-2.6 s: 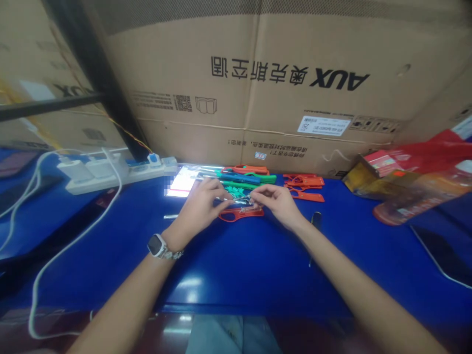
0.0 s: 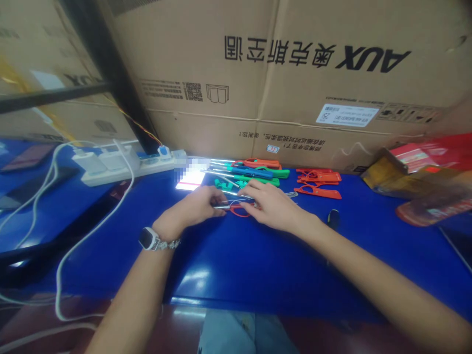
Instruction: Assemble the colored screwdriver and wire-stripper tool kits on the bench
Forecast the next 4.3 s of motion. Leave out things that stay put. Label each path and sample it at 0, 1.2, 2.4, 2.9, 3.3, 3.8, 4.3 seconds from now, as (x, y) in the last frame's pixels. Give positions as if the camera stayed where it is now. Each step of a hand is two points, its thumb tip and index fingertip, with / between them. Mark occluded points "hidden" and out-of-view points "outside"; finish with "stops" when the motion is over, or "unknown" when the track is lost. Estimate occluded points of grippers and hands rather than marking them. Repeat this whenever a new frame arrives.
orange plastic frame with metal rod: (239, 208) (233, 210) (253, 210) stops
left hand: (226, 213)/(227, 206) (226, 211)/(230, 213) (247, 215)/(236, 205) (246, 205)/(241, 208) (248, 203)/(244, 204) (248, 197)/(246, 200) (250, 200)/(248, 203)
right hand: (243, 204)/(239, 198) (237, 209)/(230, 207) (265, 215)/(261, 207) (264, 216)/(259, 211) (263, 217)/(259, 214) (263, 213)/(257, 208) (262, 214)/(258, 208)

